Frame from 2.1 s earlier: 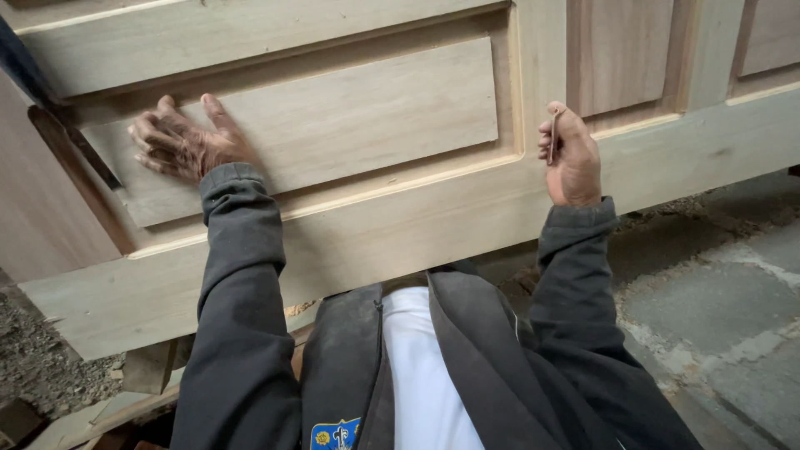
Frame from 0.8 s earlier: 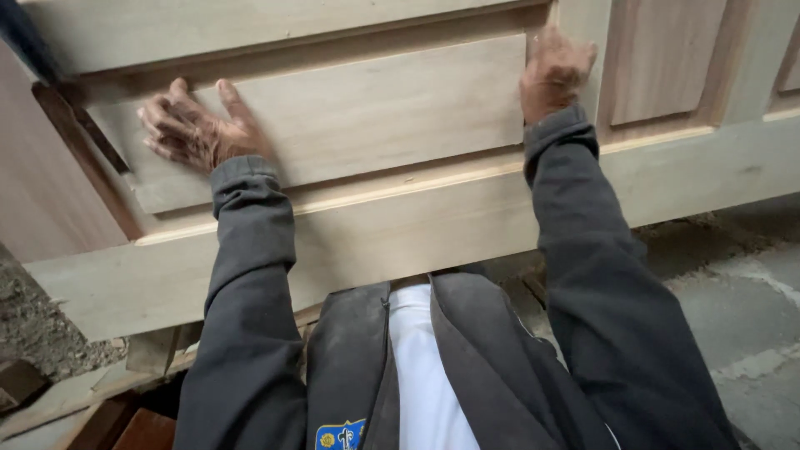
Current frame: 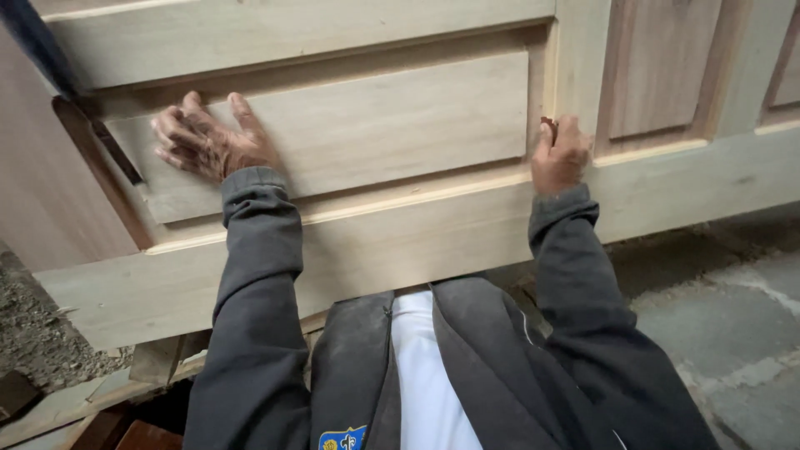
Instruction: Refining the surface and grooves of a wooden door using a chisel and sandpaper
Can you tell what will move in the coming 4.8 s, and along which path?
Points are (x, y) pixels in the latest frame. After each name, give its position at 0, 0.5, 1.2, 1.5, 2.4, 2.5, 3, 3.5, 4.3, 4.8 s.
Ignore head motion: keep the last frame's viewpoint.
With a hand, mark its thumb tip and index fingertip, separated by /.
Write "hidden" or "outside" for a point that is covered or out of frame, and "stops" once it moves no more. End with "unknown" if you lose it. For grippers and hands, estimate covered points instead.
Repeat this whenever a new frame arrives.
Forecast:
small folded reddish sandpaper: (549, 127) (546, 141) (590, 157) (559, 131) (543, 183) (523, 189) (536, 184) (489, 199) (519, 173) (522, 175)
right hand: (548, 128)/(553, 133) (548, 143)/(547, 145) (575, 156)/(580, 157) (547, 127)/(556, 133) (543, 181)/(546, 180) (521, 188)/(523, 186) (534, 182)/(530, 177) (486, 199)/(486, 198) (524, 175)/(520, 173) (527, 176)/(524, 174)

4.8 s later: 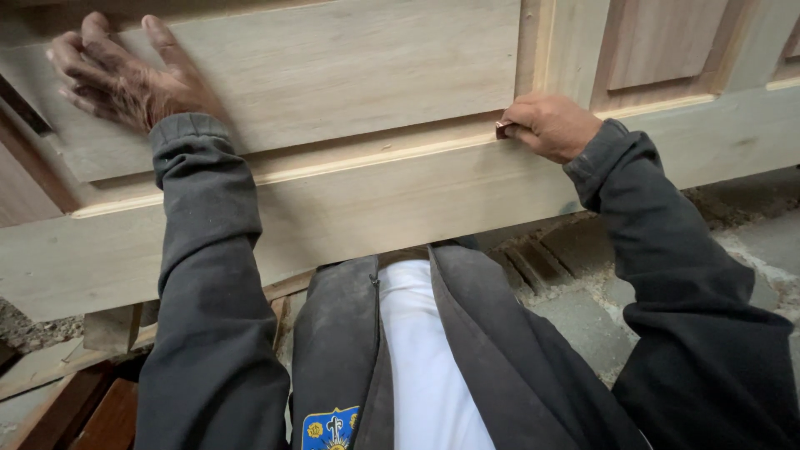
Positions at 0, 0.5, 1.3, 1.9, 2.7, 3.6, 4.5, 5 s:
small folded reddish sandpaper: (504, 129) (429, 148) (378, 161) (293, 174) (68, 211) (331, 164) (476, 136) (515, 115)
left hand: (148, 22)/(101, 23) (145, 21)/(97, 23) (29, 218)/(19, 212) (60, 225)/(33, 236) (49, 238)/(21, 240) (74, 226)/(28, 249) (245, 169)/(193, 171) (242, 170)/(190, 172)
right hand: (509, 131)/(506, 128) (429, 144)/(433, 149) (378, 157)/(378, 158) (294, 171)/(295, 170) (84, 204)/(89, 209) (336, 161)/(331, 163) (479, 135)/(477, 137) (523, 113)/(521, 115)

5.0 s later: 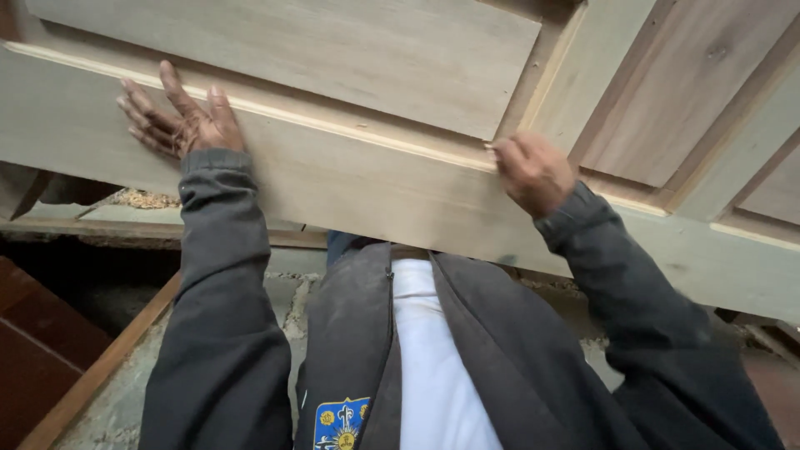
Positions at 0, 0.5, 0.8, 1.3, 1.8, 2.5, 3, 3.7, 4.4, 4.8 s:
small folded reddish sandpaper: (491, 149) (437, 138) (447, 144) (386, 131) (419, 127) (19, 41) (259, 81) (347, 115) (452, 119) (511, 122)
left hand: (215, 86)/(159, 62) (214, 84)/(156, 64) (216, 79)/(157, 63) (205, 92)/(141, 65) (207, 93)/(146, 64) (111, 97)/(28, 70) (86, 87)/(15, 65) (89, 95)/(22, 68) (82, 101)/(24, 72) (244, 40)/outside
right hand: (498, 150)/(497, 151) (442, 136)/(444, 137) (453, 143)/(451, 140) (407, 150)/(406, 145) (418, 136)/(419, 125) (25, 24)/(18, 20) (272, 87)/(262, 81) (354, 126)/(351, 118) (356, 121)/(347, 109) (511, 126)/(509, 127)

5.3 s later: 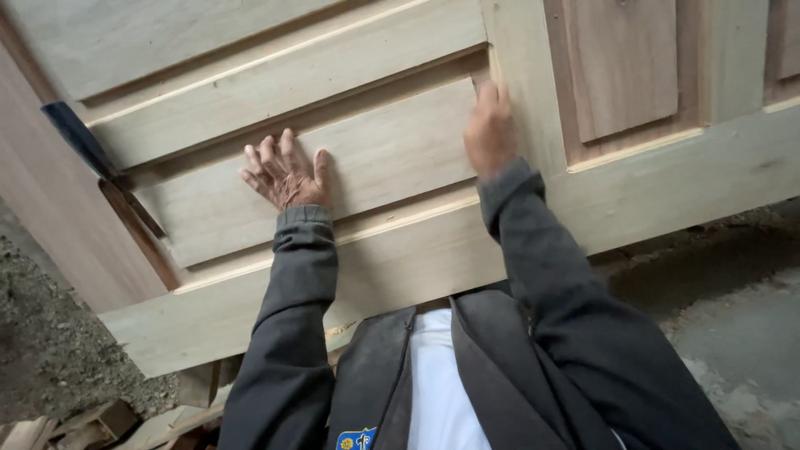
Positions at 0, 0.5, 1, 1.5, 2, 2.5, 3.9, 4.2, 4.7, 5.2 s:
chisel with dark blue handle: (108, 171) (108, 171) (108, 171) (108, 171) (108, 171) (108, 171) outside outside outside outside
small folded reddish sandpaper: (476, 85) (477, 82) (463, 74) (444, 81) (441, 83) (422, 86) (222, 157) (141, 189) (130, 193) (174, 177)
left hand: (324, 154)/(286, 131) (326, 154)/(295, 135) (323, 154)/(294, 136) (319, 152)/(292, 135) (318, 153)/(287, 135) (263, 168)/(229, 159) (22, 267)/(47, 256) (11, 268)/(41, 255) (4, 268)/(37, 257) outside/(24, 257)
right hand: (484, 106)/(478, 104) (484, 96)/(480, 94) (466, 78)/(470, 79) (445, 84)/(450, 84) (444, 82)/(442, 90) (429, 86)/(429, 90) (224, 158)/(226, 160) (145, 185)/(150, 192) (135, 192)/(138, 193) (180, 180)/(182, 177)

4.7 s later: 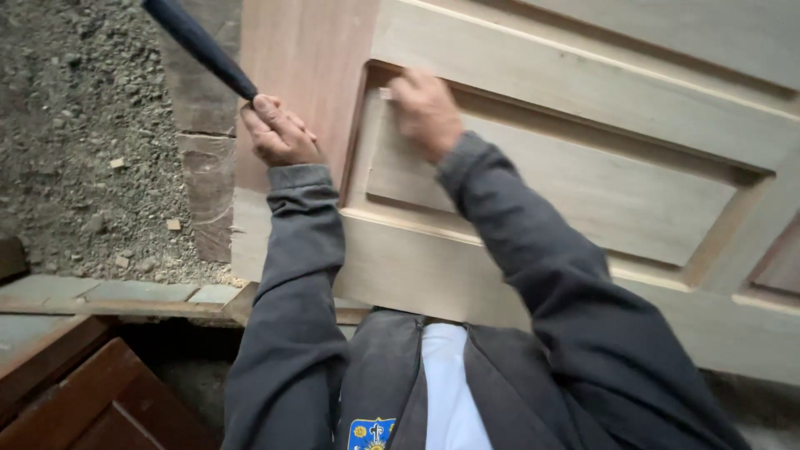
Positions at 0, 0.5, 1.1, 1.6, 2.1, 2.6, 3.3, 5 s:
chisel with dark blue handle: (236, 79) (236, 78) (242, 77) (256, 79) (241, 80) (244, 81) (244, 77) hidden
small folded reddish sandpaper: (388, 94) (440, 106) (390, 94) (685, 172) (371, 100) (519, 136) (482, 118) (780, 221)
right hand: (394, 96)/(395, 99) (451, 116)/(443, 110) (393, 94)/(398, 95) (697, 178)/(682, 170) (373, 99)/(377, 101) (527, 139)/(522, 126) (486, 123)/(483, 126) (781, 228)/(773, 231)

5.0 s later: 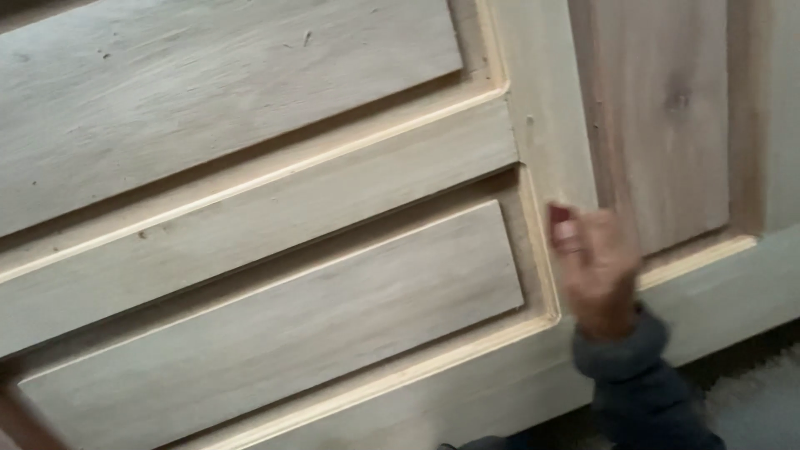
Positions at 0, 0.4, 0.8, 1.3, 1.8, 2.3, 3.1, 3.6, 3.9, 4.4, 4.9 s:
small folded reddish sandpaper: (559, 216) (467, 183) (247, 314) outside outside outside outside outside outside outside outside
right hand: (563, 226)/(560, 232) (476, 205)/(465, 186) (266, 317)/(241, 312) outside outside outside outside outside outside outside outside

